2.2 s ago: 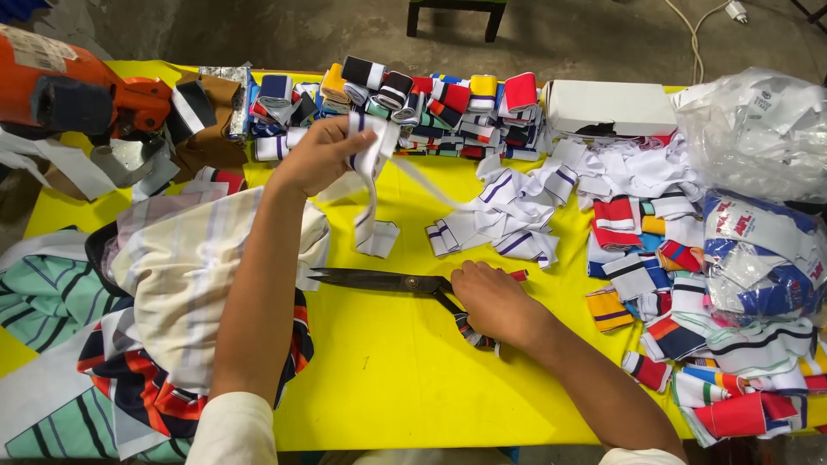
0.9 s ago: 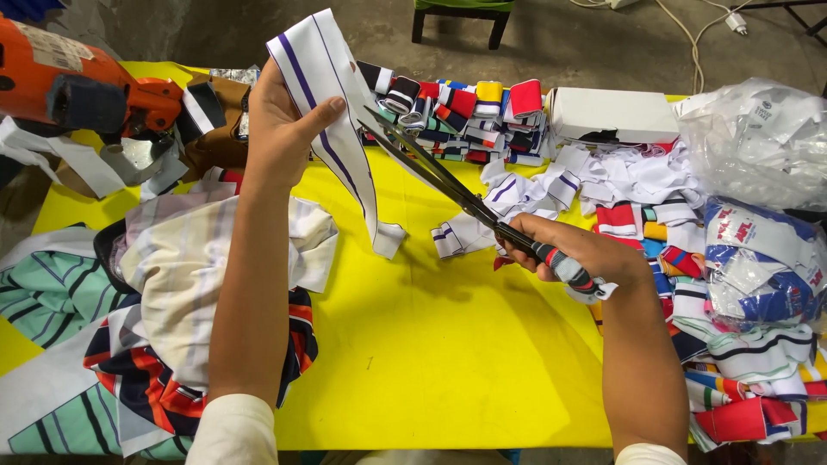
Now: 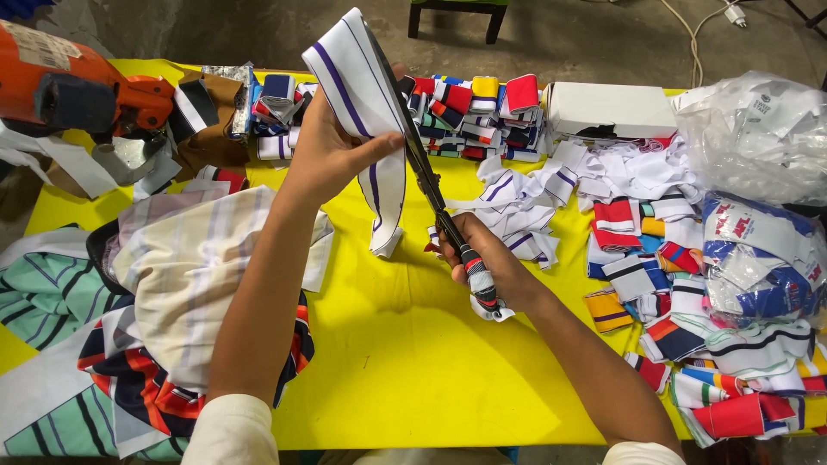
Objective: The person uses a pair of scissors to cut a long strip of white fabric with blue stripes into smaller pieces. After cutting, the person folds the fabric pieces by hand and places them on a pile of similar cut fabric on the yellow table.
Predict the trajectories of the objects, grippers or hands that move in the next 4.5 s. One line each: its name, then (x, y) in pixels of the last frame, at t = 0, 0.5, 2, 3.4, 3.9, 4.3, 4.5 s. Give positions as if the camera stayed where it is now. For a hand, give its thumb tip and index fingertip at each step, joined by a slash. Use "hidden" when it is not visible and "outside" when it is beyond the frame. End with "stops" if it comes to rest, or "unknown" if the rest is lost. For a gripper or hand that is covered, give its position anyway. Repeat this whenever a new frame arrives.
large black scissors: (432, 191) (415, 204) (399, 218) stops
white fabric strip with blue stripes: (368, 116) (360, 129) (350, 124) (339, 114) stops
left hand: (403, 137)/(373, 73) (365, 94)/(354, 92) (334, 92)/(340, 89) (312, 89)/(323, 78) stops
right hand: (453, 218)/(438, 232) (428, 276)/(426, 258) (412, 295)/(412, 270) (415, 291)/(407, 278) (415, 289)/(406, 280) (414, 288)/(410, 282) (413, 288)/(412, 285)

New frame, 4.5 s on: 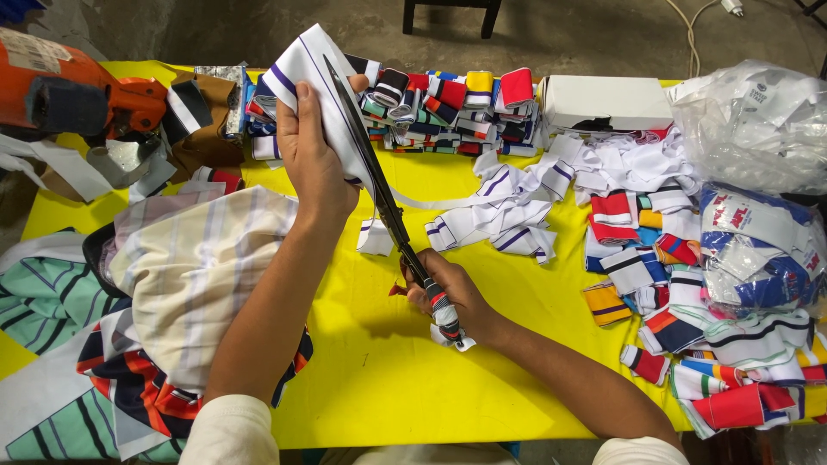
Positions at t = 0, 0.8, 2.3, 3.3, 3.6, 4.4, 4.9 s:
large black scissors: (392, 217) (391, 218) (424, 202) (428, 289) stops
white fabric strip with blue stripes: (331, 110) (330, 112) (303, 101) (402, 156) (408, 162) (365, 147) (343, 146)
thin white fabric offcut: hidden hidden (381, 170) (422, 188) (437, 195) (434, 153) (464, 152)
left hand: (303, 86)/(312, 73) (304, 88)/(312, 73) (279, 66)/(294, 66) (391, 146)/(421, 128) (405, 152)/(425, 120) (357, 104)/(374, 120) (352, 99)/(366, 105)
right hand: (409, 286)/(409, 283) (410, 286)/(412, 285) (457, 267)/(451, 270) (424, 194)/(432, 153) (425, 188)/(417, 184) (476, 173)/(470, 186) (554, 142)/(550, 146)

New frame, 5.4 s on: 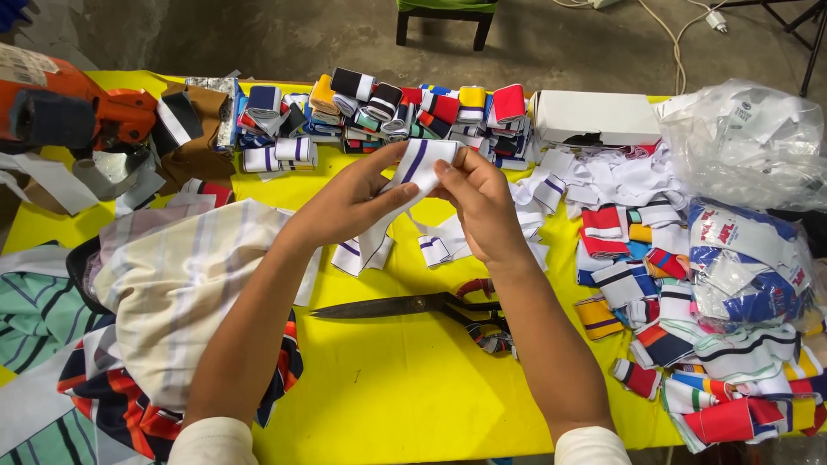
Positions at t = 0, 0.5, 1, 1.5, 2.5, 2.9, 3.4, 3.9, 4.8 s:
large black scissors: (421, 304) (421, 304) (421, 304) (421, 304) (421, 304) (421, 298) (448, 245) (430, 211) (422, 223)
white fabric strip with blue stripes: (411, 181) (421, 201) (405, 203) (399, 209) (362, 208) (360, 206) (360, 188) (334, 148) (358, 143)
thin white fabric offcut: hidden hidden hidden hidden (403, 208) (399, 210) (410, 200) (386, 170) (437, 201)
left hand: (417, 191)/(410, 142) (409, 159)/(419, 171) (420, 171)/(424, 171) (410, 190)/(415, 177) (367, 179)/(362, 169) (367, 180)/(362, 170) (364, 154)/(355, 140) (340, 131)/(309, 90) (362, 143)/(339, 88)
right hand: (434, 163)/(426, 152) (423, 176)/(434, 153) (422, 195)/(431, 162) (415, 200)/(417, 172) (489, 332)/(469, 303) (490, 317)/(472, 299) (491, 300)/(476, 273) (461, 272)/(443, 258) (435, 288)/(436, 268)

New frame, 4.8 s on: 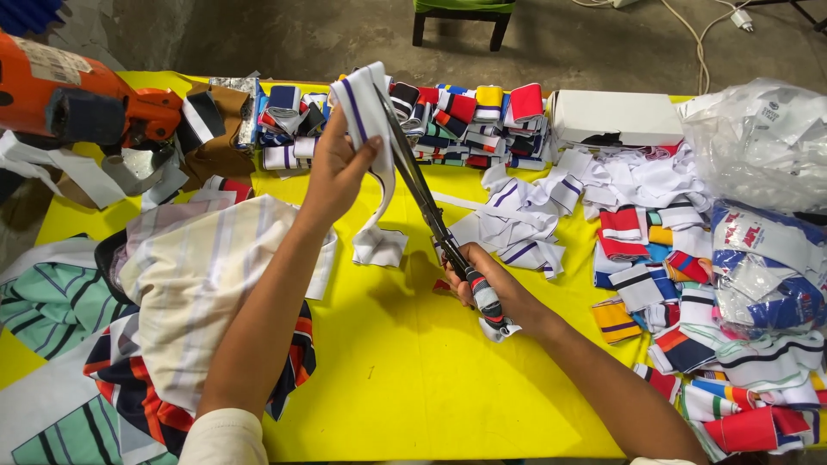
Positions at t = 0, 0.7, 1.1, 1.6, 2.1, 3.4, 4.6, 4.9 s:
large black scissors: (437, 222) (423, 232) (429, 226) (429, 223) (418, 231) (415, 239) stops
white fabric strip with blue stripes: (375, 142) (376, 156) (390, 163) (391, 158) (378, 166) (370, 161) stops
thin white fabric offcut: (452, 200) (444, 198) (452, 202) (453, 203) (445, 204) (442, 215) stops
left hand: (378, 142)/(357, 88) (377, 133)/(383, 138) (396, 143)/(384, 129) (405, 146)/(403, 143) (365, 135)/(381, 146) (340, 141)/(351, 125) (338, 140)/(354, 134) (339, 137)/(358, 133)
right hand: (449, 287)/(450, 267) (429, 295)/(439, 273) (430, 296)/(442, 270) (429, 297)/(440, 271) (423, 308)/(434, 279) (422, 310)/(431, 285) (425, 309)/(430, 300) (426, 308)/(431, 303)

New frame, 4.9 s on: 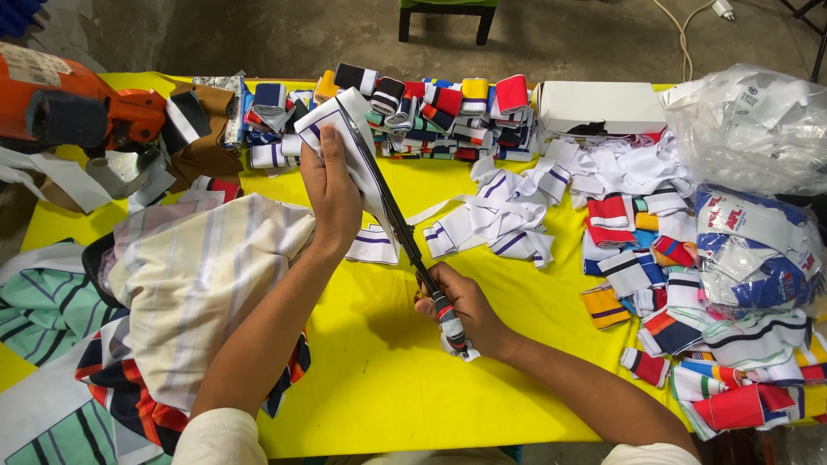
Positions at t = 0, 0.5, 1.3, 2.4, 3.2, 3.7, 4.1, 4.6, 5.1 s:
large black scissors: (404, 235) (406, 236) (414, 226) (422, 222) (412, 226) stops
white fabric strip with blue stripes: (355, 158) (358, 158) (372, 165) (380, 168) (369, 195) (362, 189) stops
left hand: (324, 131)/(343, 127) (331, 132)/(345, 128) (362, 133)/(357, 114) (375, 139)/(372, 125) (377, 152)/(351, 131) (375, 144)/(370, 134) (371, 143)/(349, 132) stops
right hand: (418, 300)/(422, 295) (416, 302)/(424, 296) (417, 294)/(416, 279) (428, 289)/(430, 285) (433, 272)/(419, 282) (435, 302)/(429, 283) (433, 299)/(436, 281) (432, 293)/(434, 282) (437, 292)/(437, 289)

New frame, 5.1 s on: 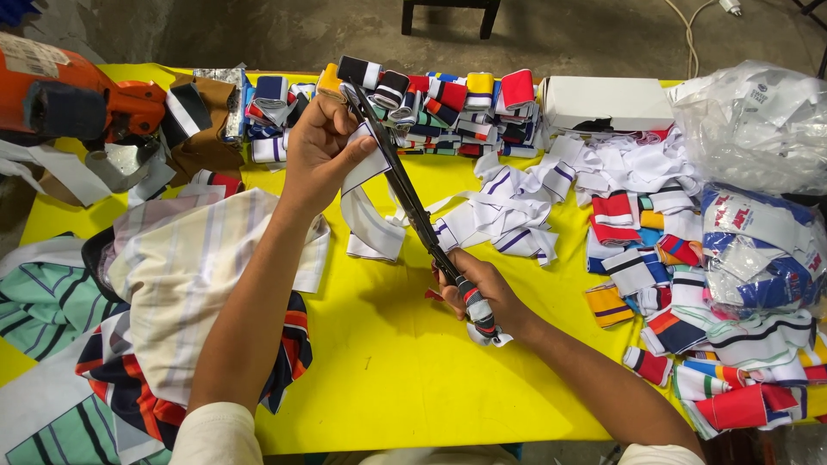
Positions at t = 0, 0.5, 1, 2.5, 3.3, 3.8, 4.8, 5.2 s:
large black scissors: (419, 220) (419, 219) (429, 215) (431, 293) stops
white fabric strip with blue stripes: (362, 187) (360, 187) (360, 190) (304, 210) (314, 209) (367, 226) (486, 185) (483, 184)
thin white fabric offcut: (435, 204) (436, 205) (413, 217) (442, 176) (675, 84) hidden hidden hidden
cream striped garment: (195, 282) (195, 282) (195, 282) (195, 282) (195, 282) (195, 282) (308, 338) (388, 330)
left hand: (374, 138)/(348, 129) (367, 139)/(342, 129) (372, 148)/(345, 135) (339, 162)/(348, 140) (354, 165)/(357, 148) (405, 177)/(407, 145) (387, 300)/(376, 305) (496, 97)/(485, 56)
right hand: (441, 290)/(441, 287) (441, 293)/(443, 289) (441, 283)/(444, 286) (454, 175)/(439, 162) (687, 114)/(679, 94) (398, 220)/(391, 168) (543, 117)/(540, 121) (540, 110)/(543, 114)

